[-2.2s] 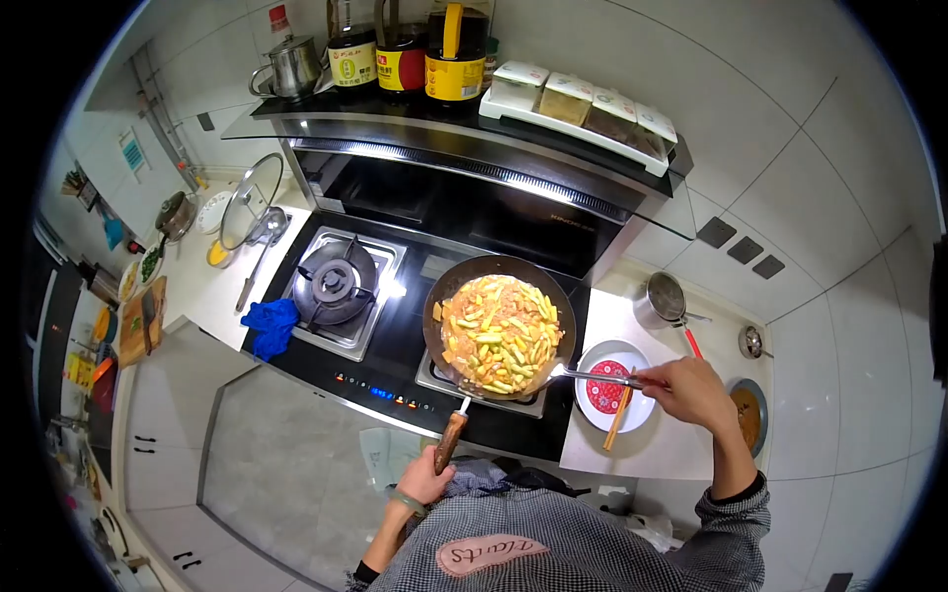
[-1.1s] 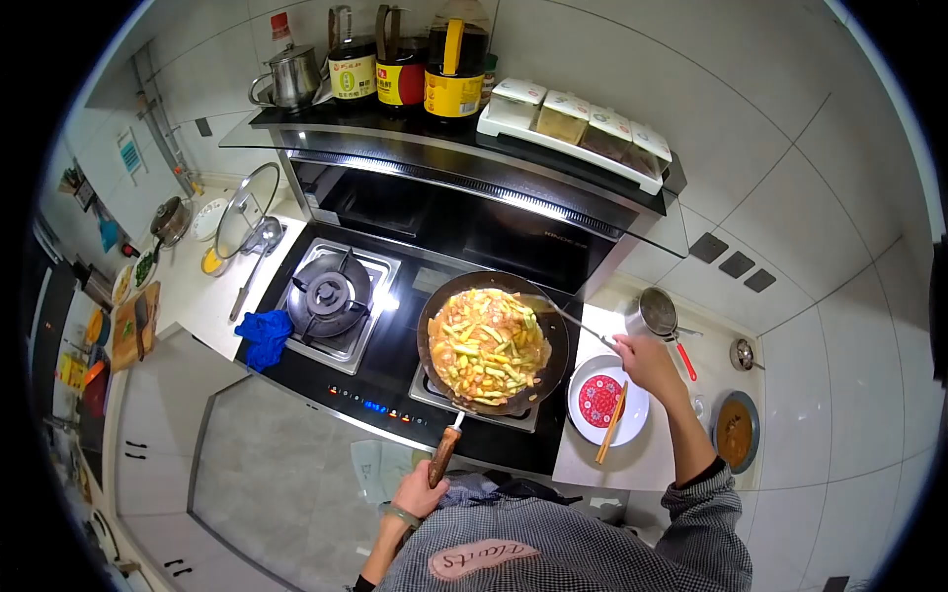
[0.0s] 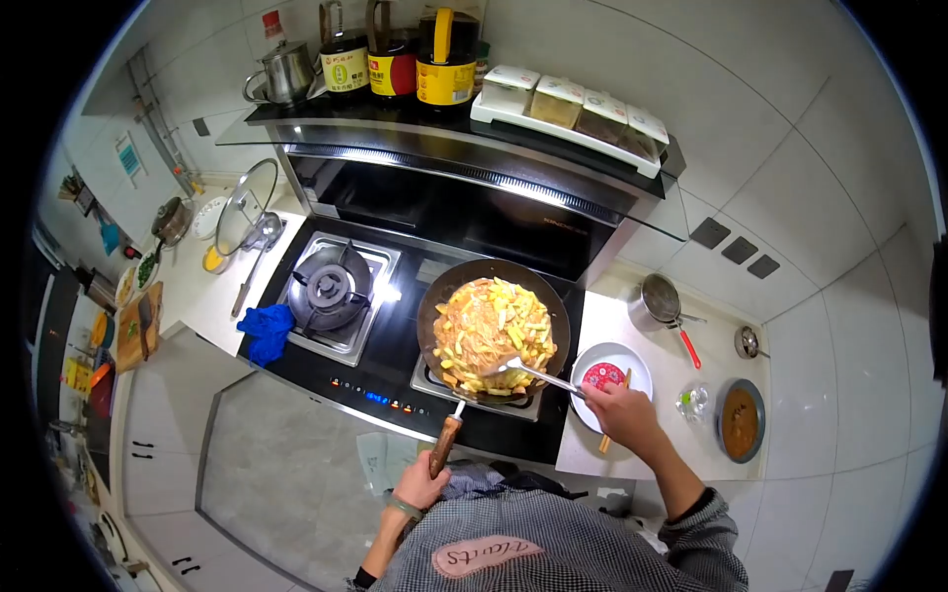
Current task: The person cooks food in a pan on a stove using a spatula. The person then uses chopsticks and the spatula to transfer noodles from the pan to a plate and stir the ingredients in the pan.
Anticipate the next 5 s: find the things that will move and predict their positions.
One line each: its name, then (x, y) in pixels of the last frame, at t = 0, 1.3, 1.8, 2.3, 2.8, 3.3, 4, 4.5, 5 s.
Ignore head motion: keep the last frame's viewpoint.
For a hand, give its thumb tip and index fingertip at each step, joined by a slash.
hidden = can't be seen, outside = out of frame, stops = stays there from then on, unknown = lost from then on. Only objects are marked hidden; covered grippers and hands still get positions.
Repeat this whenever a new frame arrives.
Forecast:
metal spatula with red handle: (554, 380) (536, 352) (568, 388) (529, 366) (519, 375) (589, 388) (586, 354) (594, 314) (534, 311)
right hand: (591, 406)/(587, 390) (559, 357)/(554, 371) (610, 415)/(605, 397) (558, 394)/(556, 380) (565, 406)/(562, 387) (621, 406)/(619, 394) (610, 353)/(611, 349) (622, 332)/(624, 328) (558, 327)/(553, 325)

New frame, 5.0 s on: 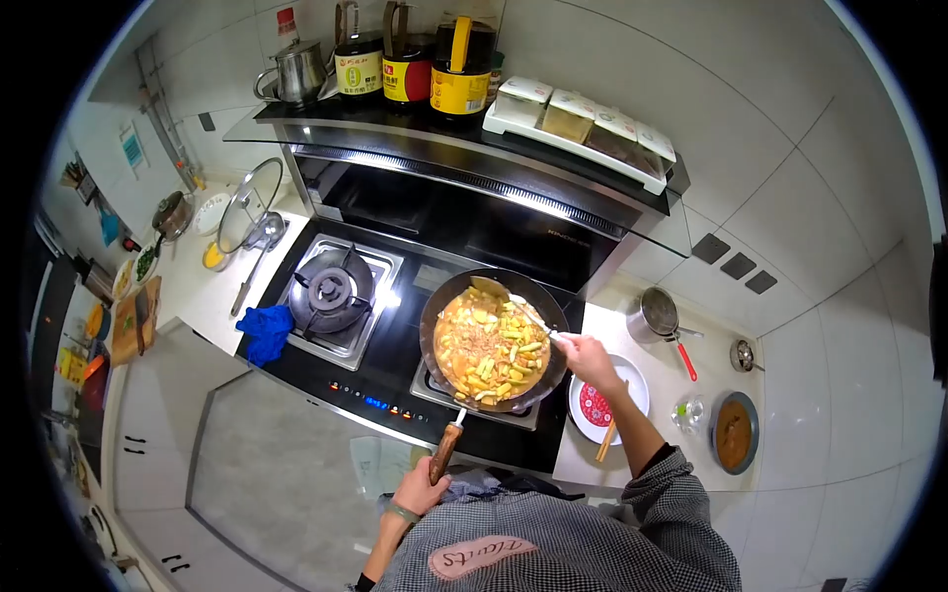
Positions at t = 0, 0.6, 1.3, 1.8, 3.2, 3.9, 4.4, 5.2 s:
metal spatula with red handle: (536, 321) (568, 374) (536, 396) (541, 365) (531, 390) (534, 398) stops
left hand: (451, 477)/(434, 464) (451, 477)/(435, 463) (450, 477)/(434, 463) (450, 478)/(434, 465) (452, 477)/(437, 465) (403, 464)/(412, 461) (407, 525)/(408, 525) (385, 536)/(383, 537)
right hand: (561, 338)/(556, 336) (619, 391)/(611, 379) (570, 408)/(567, 402) (575, 399)/(573, 382) (557, 441)/(560, 421) (645, 455)/(649, 443) (617, 473)/(630, 458) (616, 466)/(624, 461)

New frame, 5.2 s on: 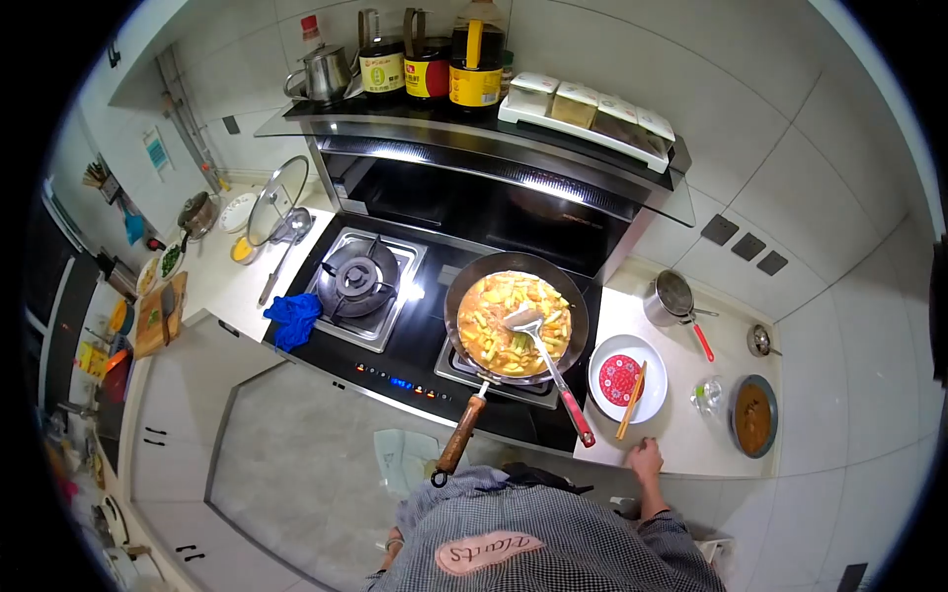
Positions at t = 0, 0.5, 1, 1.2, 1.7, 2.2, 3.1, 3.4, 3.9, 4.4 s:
metal spatula with red handle: (554, 371) (554, 371) (554, 371) (554, 371) (554, 371) (532, 367) (472, 344) (470, 344) (470, 347) (468, 362)
pair of wooden chopsticks: (631, 401) (631, 401) (631, 401) (632, 401) (649, 399) (662, 395) (529, 338) (568, 327) (582, 322) (548, 304)
left hand: (405, 522)/(404, 522) (403, 512)/(401, 513) (397, 479)/(399, 482) (367, 442)/(375, 445) (565, 436)/(544, 427) (562, 404)/(550, 422) (468, 396)/(456, 402) (466, 397)/(458, 402) (464, 401)/(454, 403) (458, 417)/(446, 421)
right hand: (636, 447)/(644, 442) (644, 441)/(646, 433) (632, 433)/(633, 402) (625, 426)/(625, 408) (636, 406)/(639, 403) (655, 409)/(651, 408) (523, 351)/(518, 344) (567, 340)/(564, 332) (589, 332)/(583, 327) (555, 297)/(546, 303)

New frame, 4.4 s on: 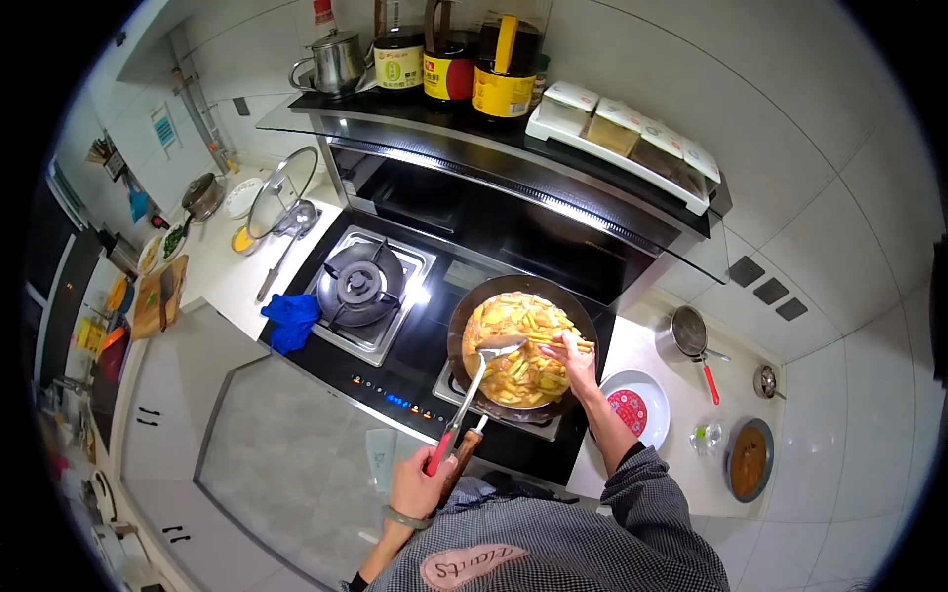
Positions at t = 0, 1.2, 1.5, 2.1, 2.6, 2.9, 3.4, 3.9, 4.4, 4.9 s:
metal spatula with red handle: (468, 398) (471, 423) (466, 420) (467, 414) (468, 417) (468, 416) (469, 420) (450, 398) (463, 336) (472, 321)
pair of wooden chopsticks: (560, 345) (567, 369) (544, 351) (580, 346) (566, 343) (548, 324) (544, 333) (573, 339) (593, 388) (569, 395)
left hand: (453, 460)/(440, 460) (452, 485)/(439, 482) (452, 486)/(439, 485) (451, 479)/(439, 477) (451, 480)/(438, 477) (452, 479)/(439, 476) (453, 483)/(441, 480) (433, 470)/(432, 470) (440, 373)/(432, 368) (458, 333)/(444, 336)
right hand: (567, 333)/(557, 337) (575, 368)/(572, 367) (545, 357)/(539, 352) (595, 347)/(591, 347) (581, 328)/(570, 330) (563, 313)/(552, 323) (563, 322)/(558, 329) (608, 338)/(600, 345) (615, 383)/(603, 391) (583, 389)/(572, 386)

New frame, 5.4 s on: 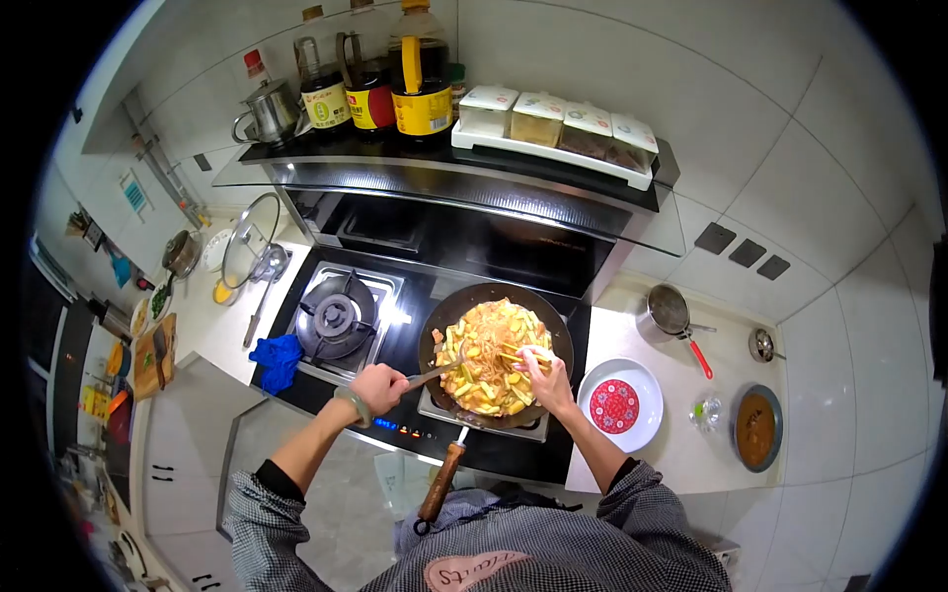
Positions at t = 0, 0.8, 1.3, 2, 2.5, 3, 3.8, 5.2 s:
metal spatula with red handle: (427, 376) (420, 383) (411, 379) (425, 371) (422, 372) (432, 376) (496, 385) (587, 418)
pair of wooden chopsticks: (523, 358) (532, 327) (542, 305) (576, 284) (602, 267) (618, 273) (653, 321) (666, 437)
portion of noodles with vegetables: (486, 360) (484, 352) (490, 339) (511, 328) (529, 319) (537, 322) (577, 343) (633, 413)
left hand: (406, 382)/(400, 391) (389, 403)/(379, 425) (381, 395)/(371, 419) (373, 391)/(365, 420) (364, 391)/(353, 425) (372, 396)/(363, 429) (445, 401)/(427, 430) (554, 446)/(557, 427)
right hand: (529, 353)/(520, 357) (533, 315)/(528, 331) (542, 292)/(539, 314) (573, 266)/(568, 293) (598, 248)/(594, 278) (613, 250)/(606, 280) (659, 307)/(644, 329) (676, 436)/(665, 434)

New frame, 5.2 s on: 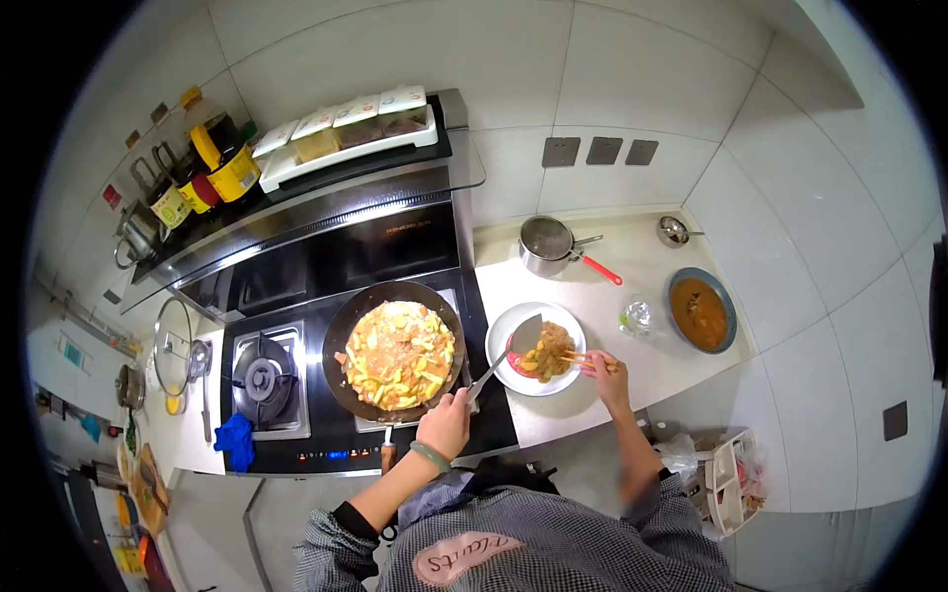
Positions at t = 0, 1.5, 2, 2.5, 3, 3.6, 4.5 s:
metal spatula with red handle: (487, 374) (317, 385) (325, 393) (337, 421) (349, 421) (349, 421) (331, 386)
pair of wooden chopsticks: (587, 360) (414, 369) (444, 357) (389, 375) (408, 378) (421, 372) (428, 356)
left hand: (463, 414)/(459, 394) (305, 401)/(301, 403) (307, 407)/(308, 414) (323, 428)/(337, 443) (416, 477)/(432, 476) (399, 483)/(404, 489) (329, 431)/(319, 405)
right hand: (596, 354)/(586, 357) (409, 364)/(407, 367) (446, 349)/(441, 347) (389, 379)/(383, 375) (413, 383)/(408, 383) (432, 367)/(425, 368) (427, 347)/(423, 347)

